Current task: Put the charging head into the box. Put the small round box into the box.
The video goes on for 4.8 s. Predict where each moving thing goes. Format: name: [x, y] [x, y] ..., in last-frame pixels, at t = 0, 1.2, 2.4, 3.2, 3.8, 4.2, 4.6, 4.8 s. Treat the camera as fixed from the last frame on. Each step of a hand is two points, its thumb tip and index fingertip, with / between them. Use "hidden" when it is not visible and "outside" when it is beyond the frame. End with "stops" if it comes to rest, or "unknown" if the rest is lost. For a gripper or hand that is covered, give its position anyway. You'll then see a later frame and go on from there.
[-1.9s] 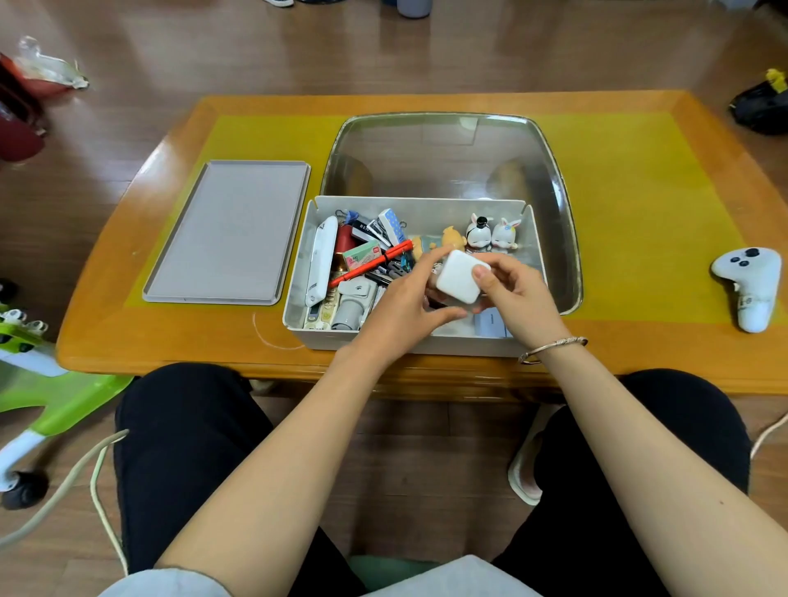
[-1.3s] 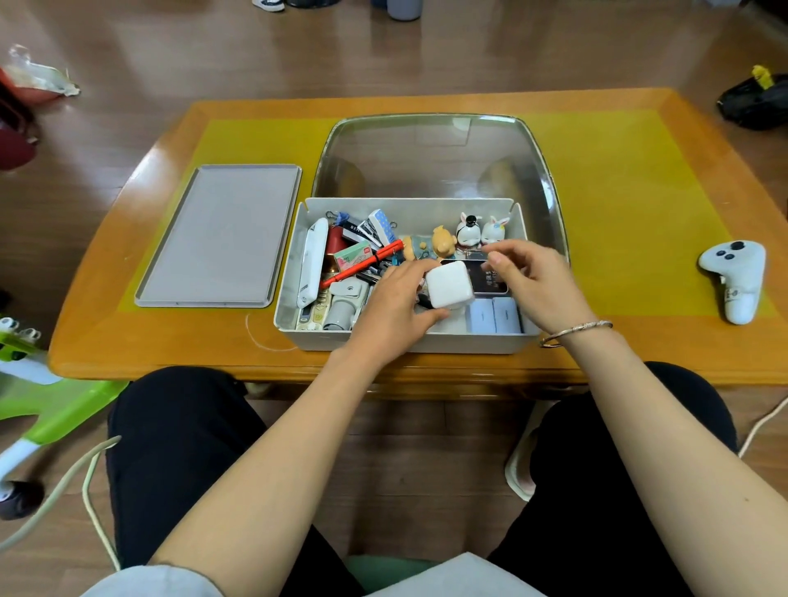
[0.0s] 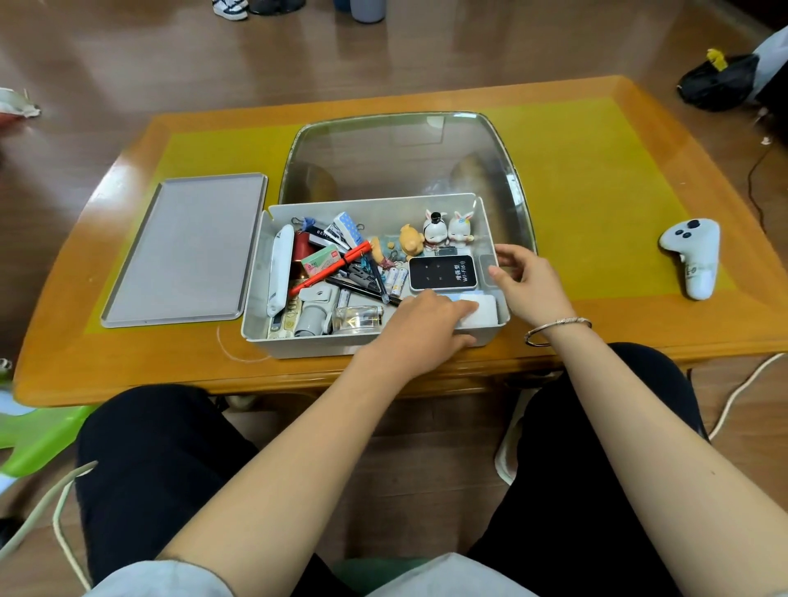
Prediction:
white square charger: [478, 310] [456, 306] stops
small round clear plastic box: [357, 320] [357, 320] [367, 316] [401, 255] [384, 256] [396, 256] [328, 294] [329, 290]
left hand: [475, 334]/[473, 297] [439, 327]/[428, 307] [289, 301]/[257, 260] [300, 305]/[264, 260] [301, 308]/[264, 261] [302, 308]/[264, 262] [294, 308]/[262, 261] [295, 309]/[263, 260]
right hand: [490, 266]/[487, 247] [474, 261]/[473, 234] [343, 323]/[372, 311] [377, 275]/[410, 241] [356, 263]/[377, 231] [377, 283]/[390, 235] [334, 324]/[333, 264] [385, 273]/[388, 255]

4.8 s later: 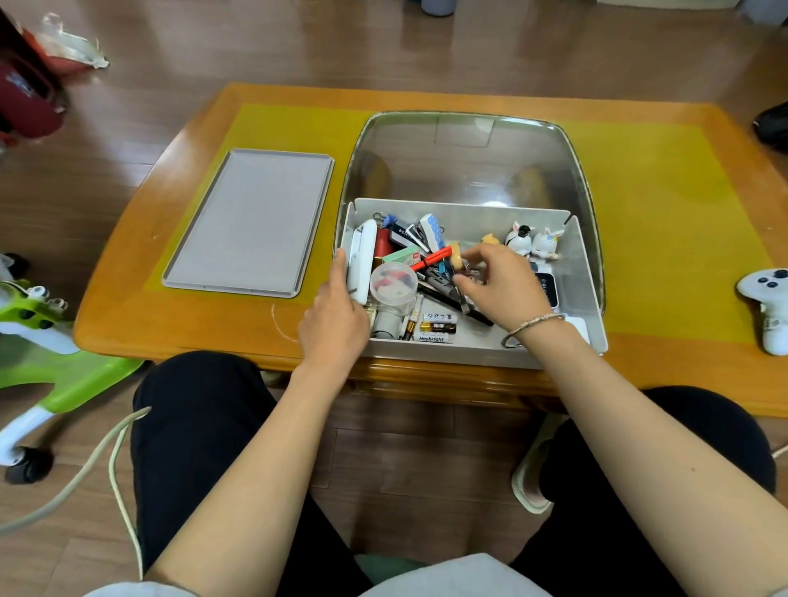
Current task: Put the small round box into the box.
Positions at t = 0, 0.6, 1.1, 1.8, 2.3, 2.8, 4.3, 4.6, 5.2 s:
small round clear plastic box: [393, 284] [399, 284] [374, 251] [376, 251] [439, 275] [493, 246] [521, 255] [522, 258] [513, 272]
white remote control: [361, 260] [361, 260] [361, 260] [361, 260] [361, 260] [367, 254] [483, 333] stops
dark gel pen: hidden [452, 279] [456, 277] [457, 259] [461, 265] [468, 274] stops
left hand: [355, 298]/[334, 244] [426, 289]/[390, 245] [397, 255]/[354, 216] [397, 262]/[360, 221] [453, 299]/[428, 235] [387, 293]/[355, 253] [434, 270]/[441, 260] [448, 247]/[452, 221] [441, 250]/[448, 234]
right hand: [453, 277]/[458, 259] [454, 306]/[464, 288] [461, 299]/[463, 284] [496, 278]/[485, 271] [447, 258]/[450, 255] [494, 231]/[511, 227] [531, 242]/[530, 248] [534, 246]/[530, 250] [526, 259]/[523, 264]

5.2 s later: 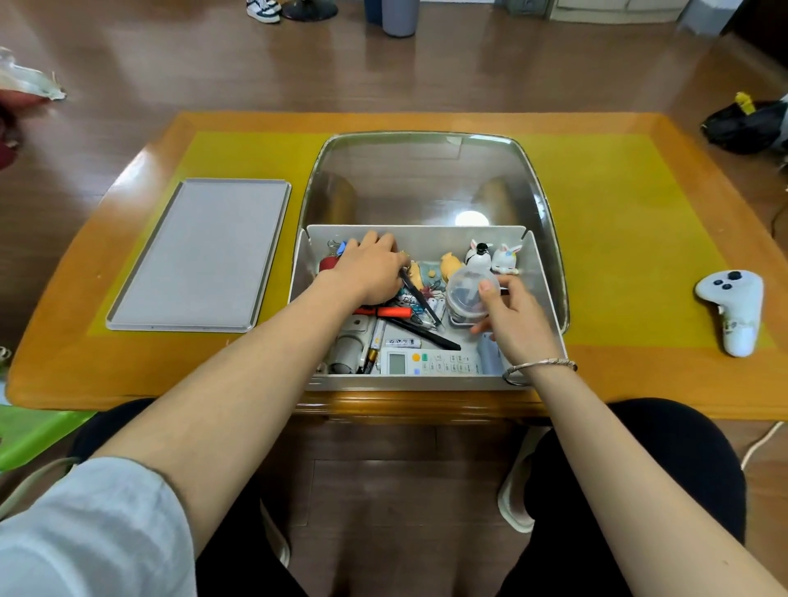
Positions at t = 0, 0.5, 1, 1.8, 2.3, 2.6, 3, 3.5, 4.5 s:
black and white BENTE box: hidden hidden hidden hidden [375, 269] [381, 280] [385, 361] stops
dark gel pen: [420, 299] [420, 299] [420, 299] [420, 299] [420, 299] [420, 299] [420, 299] [433, 320] [454, 351]
left hand: [400, 273]/[407, 256] [383, 272]/[391, 268] [377, 249]/[396, 250] [373, 274]/[396, 262] [358, 263]/[394, 250] [387, 270]/[402, 262] [423, 296]/[408, 257] [429, 325]/[395, 287] [356, 286]/[384, 252]
right hand: [482, 279]/[481, 284] [482, 287]/[484, 280] [483, 287]/[489, 281] [480, 289]/[493, 274] stops

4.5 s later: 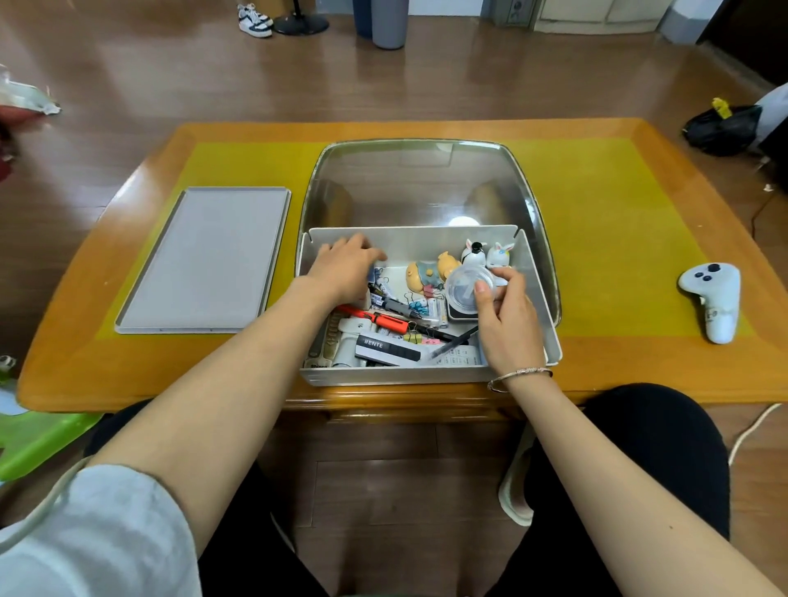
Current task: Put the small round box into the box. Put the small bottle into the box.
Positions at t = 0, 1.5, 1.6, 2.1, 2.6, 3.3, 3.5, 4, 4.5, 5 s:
small round clear plastic box: [469, 289] [441, 324] stops
small red bottle with gold cap: hidden [340, 268] [341, 266] [349, 265] [395, 249] [416, 237] [396, 249] [387, 269] [386, 268] [394, 265]
left hand: [358, 285]/[383, 252] [336, 251]/[313, 245] [352, 267]/[317, 256] [361, 277]/[326, 273] [403, 270]/[394, 226] [400, 310]/[385, 285] [395, 314]/[379, 288] [395, 297]/[379, 286] [387, 274]/[368, 248] [394, 273]/[387, 248]
right hand: [480, 282]/[492, 271] [426, 293]/[447, 319] [425, 287]/[459, 319] [426, 290]/[422, 293] [388, 237]/[399, 239] [421, 235]/[429, 214] [397, 253]/[397, 226] [405, 268]/[392, 236] [421, 275]/[423, 263] [419, 272]/[433, 270]

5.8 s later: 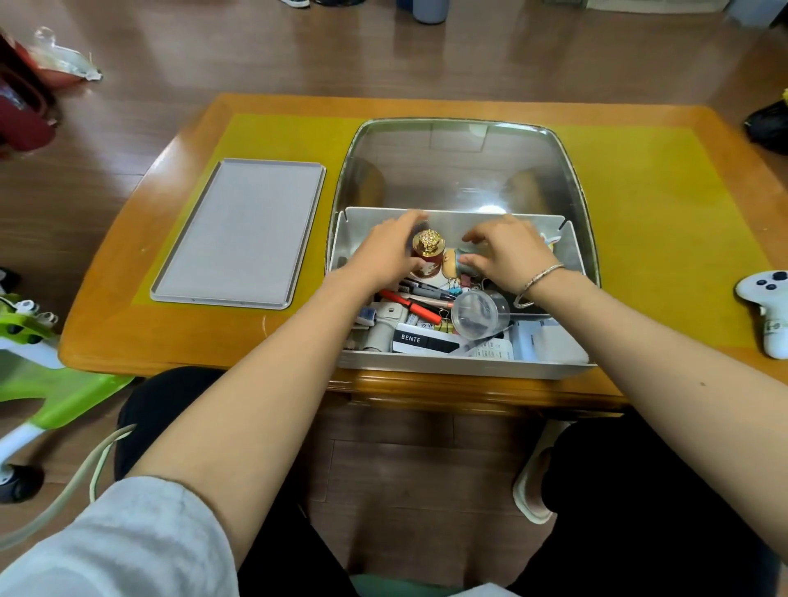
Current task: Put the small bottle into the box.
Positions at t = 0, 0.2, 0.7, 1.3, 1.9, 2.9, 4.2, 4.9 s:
small green and pink packet: [386, 281] [386, 281] [386, 281] [389, 260] [436, 215] [413, 207] [394, 256] [399, 260]
left hand: [425, 263]/[425, 216] [380, 244]/[379, 210] [333, 280]/[334, 248] [339, 284]/[331, 249] [396, 263]/[394, 248] [437, 276]/[410, 245] [435, 312]/[401, 276] [434, 299]/[398, 269]
right hand: [458, 252]/[466, 233] [452, 266]/[461, 250] [395, 272]/[393, 260] [404, 252]/[412, 256] [450, 208]/[448, 209] [423, 198]/[424, 195] [409, 237]/[402, 237] [426, 248]/[427, 230]

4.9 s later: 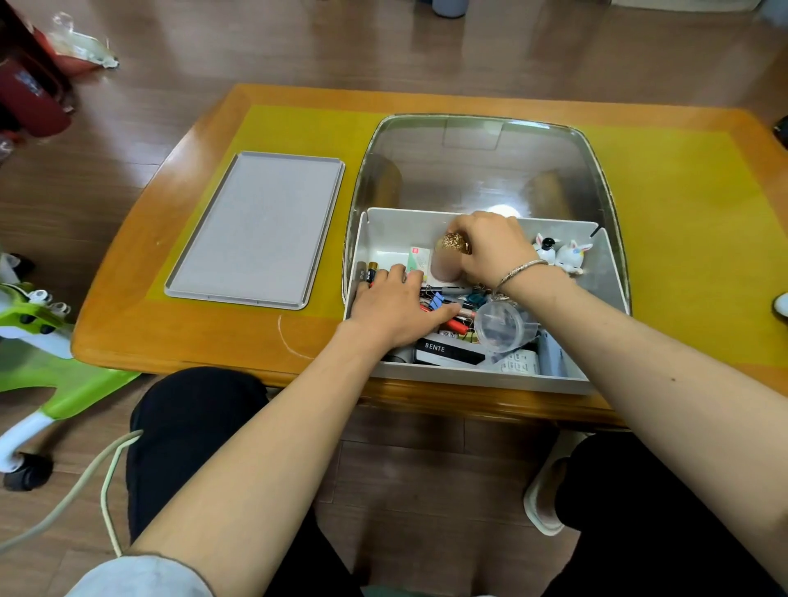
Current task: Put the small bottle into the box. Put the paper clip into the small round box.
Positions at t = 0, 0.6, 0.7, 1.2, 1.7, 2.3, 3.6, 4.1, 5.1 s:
small round clear plastic box: [504, 325] [504, 325] [504, 325] [502, 326] [504, 293] [458, 305] [445, 291] [463, 314] [468, 323]
left hand: [458, 305]/[420, 272] [461, 309]/[423, 275] [459, 309]/[422, 274] [365, 306]/[363, 267] [384, 310]/[358, 263] [476, 334]/[449, 274] [464, 318]/[437, 259] [480, 343]/[459, 279] [488, 361]/[468, 300]
right hand: [451, 251]/[452, 233] [446, 255]/[451, 227] [452, 247]/[460, 218] [488, 292]/[490, 278] [510, 282]/[516, 273] [475, 294]/[469, 290] [484, 279]/[469, 288] [470, 267]/[482, 329] [477, 356]/[468, 312]

